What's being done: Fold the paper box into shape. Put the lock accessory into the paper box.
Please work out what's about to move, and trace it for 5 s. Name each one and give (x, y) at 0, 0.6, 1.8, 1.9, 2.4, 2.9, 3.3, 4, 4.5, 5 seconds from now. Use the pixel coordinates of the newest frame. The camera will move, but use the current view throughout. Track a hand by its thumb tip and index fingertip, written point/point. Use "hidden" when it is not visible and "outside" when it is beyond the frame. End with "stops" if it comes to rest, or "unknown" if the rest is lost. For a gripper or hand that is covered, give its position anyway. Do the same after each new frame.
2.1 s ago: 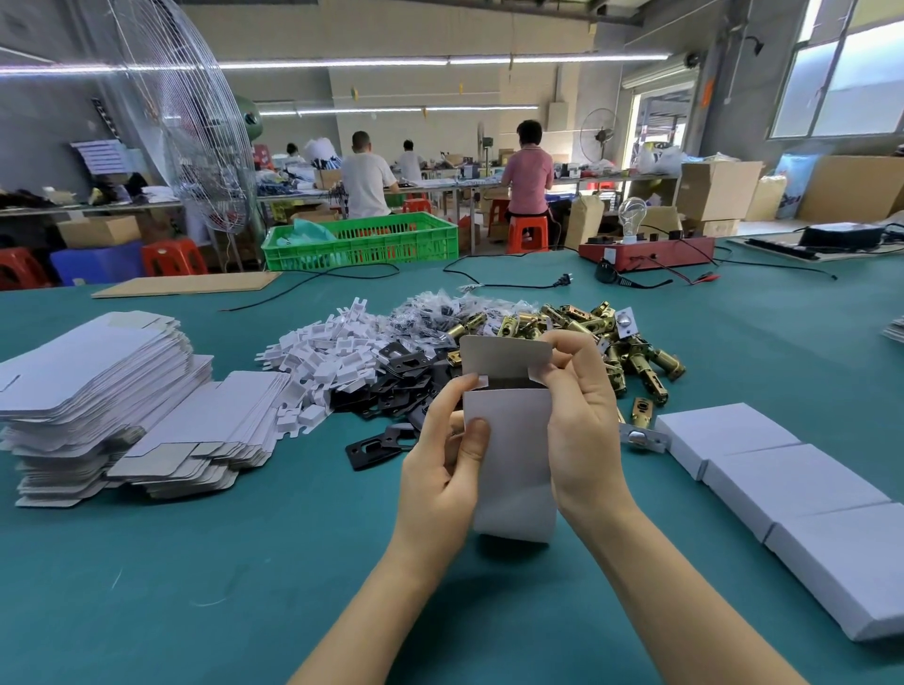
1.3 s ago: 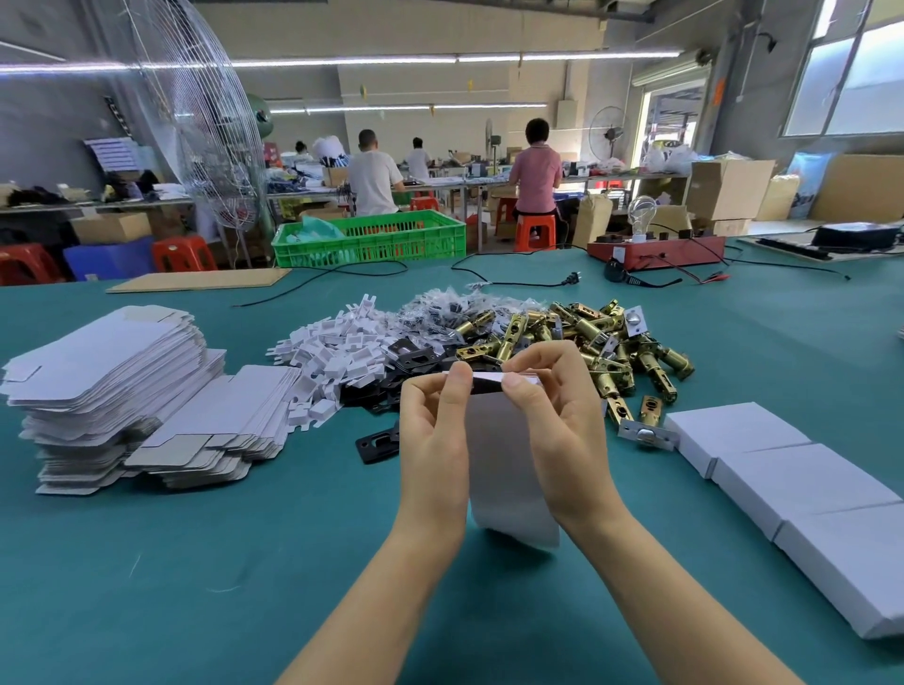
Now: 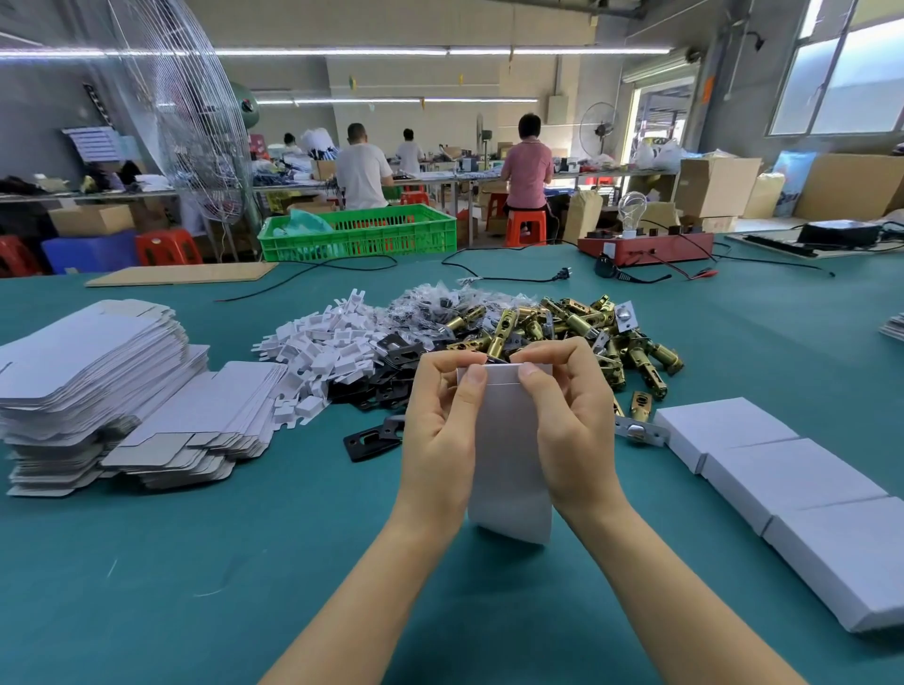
white paper box: (507, 449) (508, 448) (477, 402) (474, 391) (466, 420) stops
left hand: (484, 369)/(497, 365) (482, 367)/(492, 370) (509, 426)/(524, 399) (500, 433)/(517, 405) (463, 420)/(451, 390) (481, 438)/(444, 396) (486, 438)/(461, 396) (485, 449)/(465, 411) stops
right hand: (522, 365)/(518, 363) (513, 360)/(517, 368) (510, 368)/(484, 392) (505, 391)/(484, 394) (489, 453)/(473, 423) (477, 413)/(471, 398) (475, 411)/(473, 400) (599, 410)/(629, 400) (611, 415)/(626, 407) (609, 370)/(630, 385)

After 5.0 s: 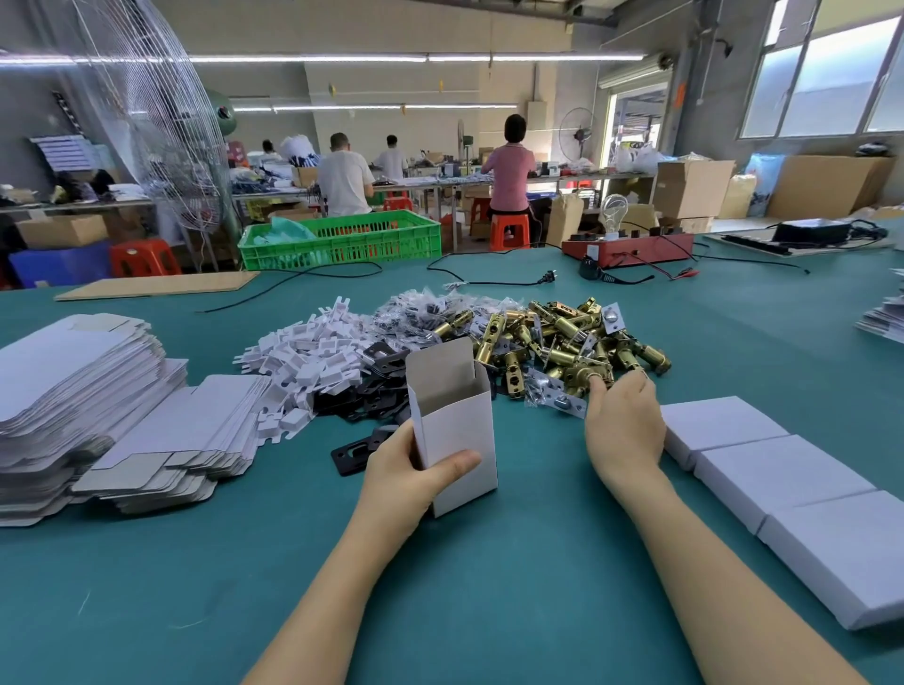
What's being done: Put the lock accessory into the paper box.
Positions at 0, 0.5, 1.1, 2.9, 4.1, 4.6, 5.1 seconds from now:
white paper box: (453, 429) (456, 430) (463, 434) (465, 435) hidden hidden (462, 447)
brass door latch: (599, 381) (597, 314) (484, 356) hidden hidden hidden hidden
right hand: (599, 373)/(620, 387) (635, 297)/(622, 289) (519, 314)/(496, 309) (488, 382)/(471, 384) (323, 403)/(329, 363) (326, 406)/(318, 365) (323, 302)/(342, 301)

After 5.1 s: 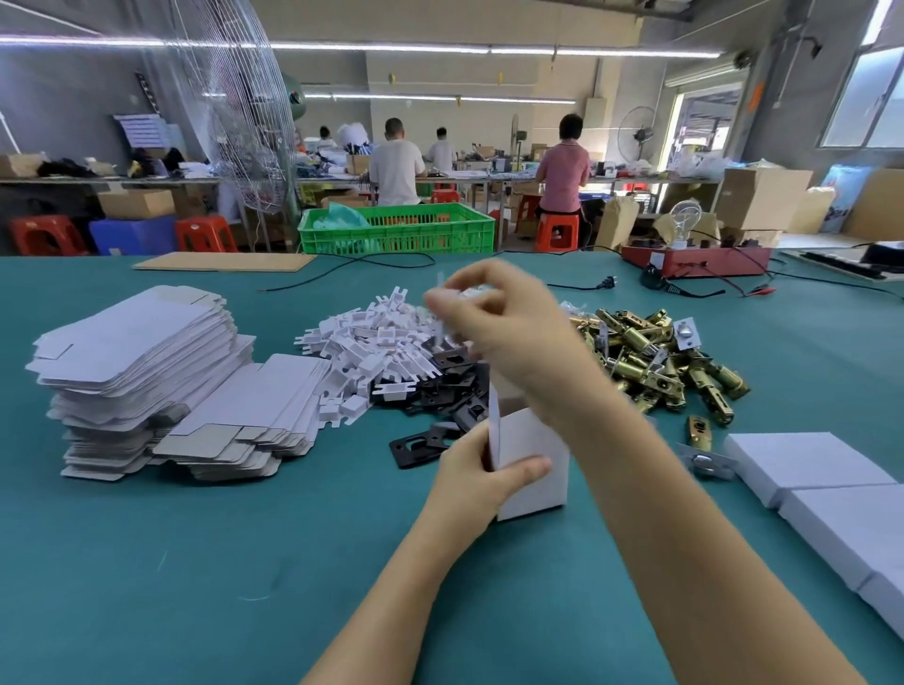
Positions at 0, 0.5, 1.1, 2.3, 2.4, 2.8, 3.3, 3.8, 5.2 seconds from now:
white paper box: (530, 455) (530, 437) (531, 442) (534, 439) stops
small white plastic lock part: (469, 297) (608, 335) (534, 359) hidden hidden hidden hidden hidden hidden
black strike plate: hidden hidden hidden hidden hidden hidden (480, 409) (490, 403) (611, 364)
left hand: (547, 461)/(531, 426) (543, 467)/(534, 427) (547, 461)/(537, 421) (552, 467)/(542, 428) (550, 467)/(542, 430) (559, 468)/(549, 426) (555, 468)/(545, 426) (556, 466)/(547, 421) (554, 467)/(550, 428)
right hand: (419, 296)/(434, 296) (602, 306)/(604, 307) (526, 346)/(527, 328) (538, 359)/(532, 365) (563, 331)/(556, 341) (528, 415)/(529, 408) (517, 420)/(521, 416) (521, 406)/(525, 415) (616, 331)/(620, 342)

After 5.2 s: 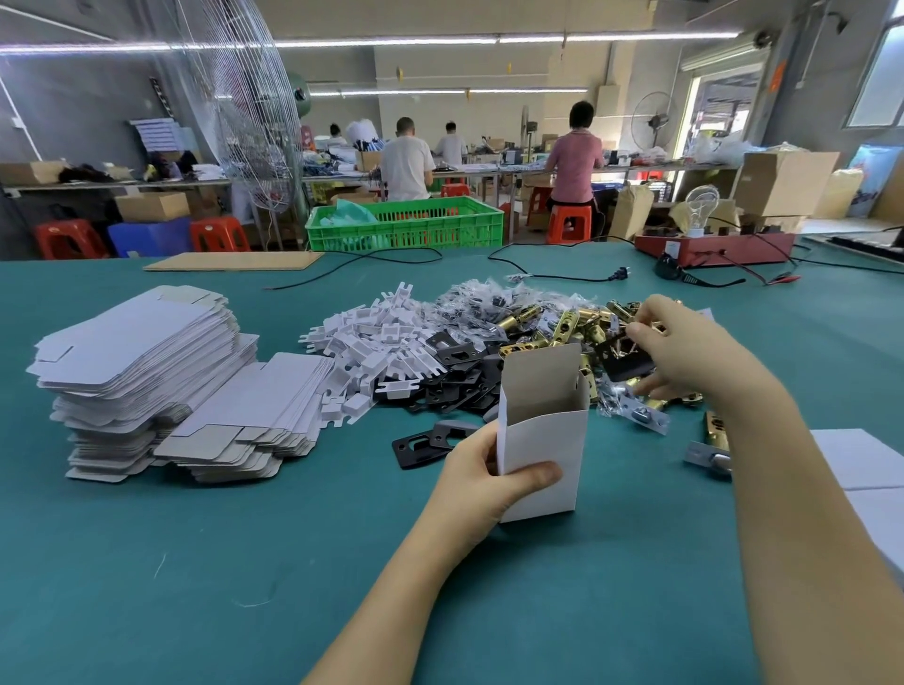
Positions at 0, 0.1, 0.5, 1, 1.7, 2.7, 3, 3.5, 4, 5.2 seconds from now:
black strike plate: (621, 359) (637, 366) (650, 365) (647, 319) (550, 362) (533, 400) (522, 405) (518, 410) (532, 395) (567, 335)
right hand: (626, 324)/(631, 335) (641, 326)/(649, 336) (659, 330)/(668, 325) (685, 304)/(678, 296) (563, 347)/(537, 350) (551, 378)/(528, 382) (538, 395)/(525, 390) (529, 399)/(525, 400) (550, 365)/(525, 368) (579, 358)/(557, 340)

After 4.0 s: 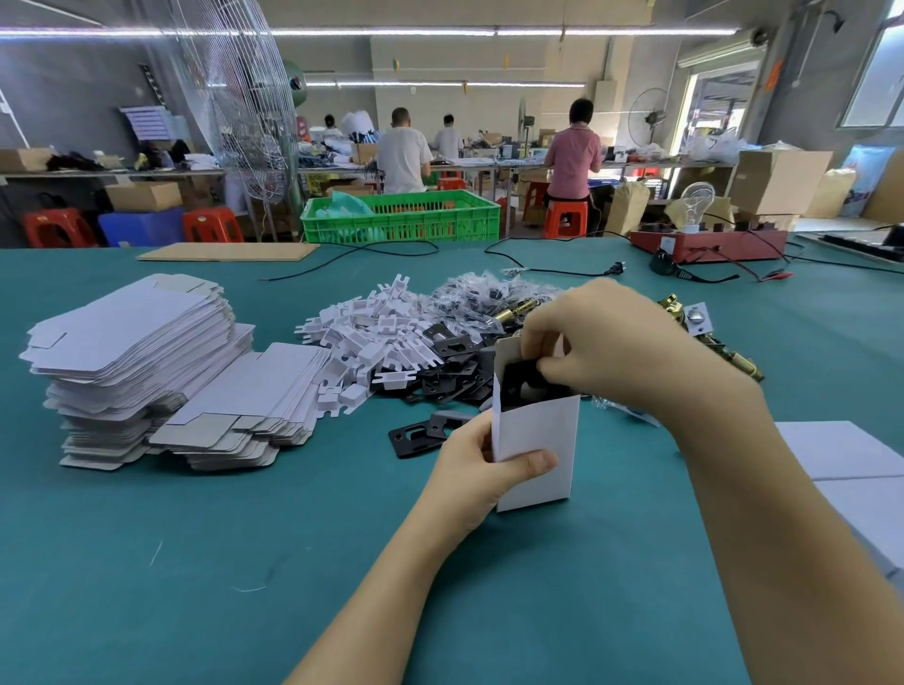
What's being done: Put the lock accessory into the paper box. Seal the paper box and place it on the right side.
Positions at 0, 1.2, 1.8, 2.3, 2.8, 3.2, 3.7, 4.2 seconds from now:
black strike plate: (528, 384) (564, 323) (538, 350) (539, 390) hidden hidden hidden hidden
left hand: (556, 455)/(553, 414) (555, 453)/(550, 408) (556, 450)/(549, 406) (554, 452)/(548, 410) (551, 456)/(547, 412) (554, 457)/(546, 412) (506, 383)/(550, 386) (524, 394)/(542, 391)
right hand: (546, 354)/(521, 357) (575, 346)/(554, 329) (551, 345)/(554, 345) (532, 372)/(524, 371) (553, 302)/(555, 339) (577, 365)/(528, 384) (584, 381)/(521, 386) (589, 379)/(516, 386)

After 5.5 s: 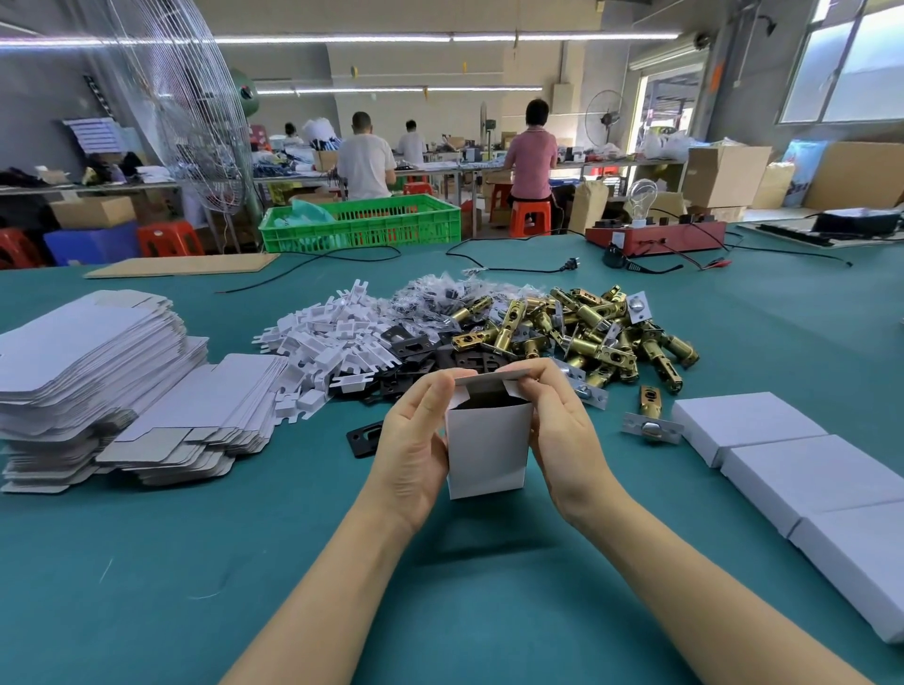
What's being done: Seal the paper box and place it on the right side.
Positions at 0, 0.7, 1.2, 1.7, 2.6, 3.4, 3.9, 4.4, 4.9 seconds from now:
white paper box: (489, 438) (486, 438) (487, 423) (482, 410) (483, 411) (484, 423) stops
small clear bag of screws: (571, 376) (571, 376) hidden hidden (559, 365) (475, 371) hidden hidden hidden
left hand: (471, 370)/(481, 370) (466, 387)/(483, 379) (443, 374)/(445, 363) (452, 382)/(464, 360) (459, 389)/(461, 359) (446, 385)/(462, 358) (450, 387)/(462, 363) (458, 382)/(467, 379) (453, 385)/(451, 373)
right hand: (522, 379)/(494, 384) (517, 374)/(494, 381) (537, 298)/(528, 377) (541, 379)/(551, 372) (548, 368)/(540, 352) (474, 359)/(476, 349) (481, 367)/(455, 385) (502, 369)/(518, 382) (496, 387)/(467, 362)

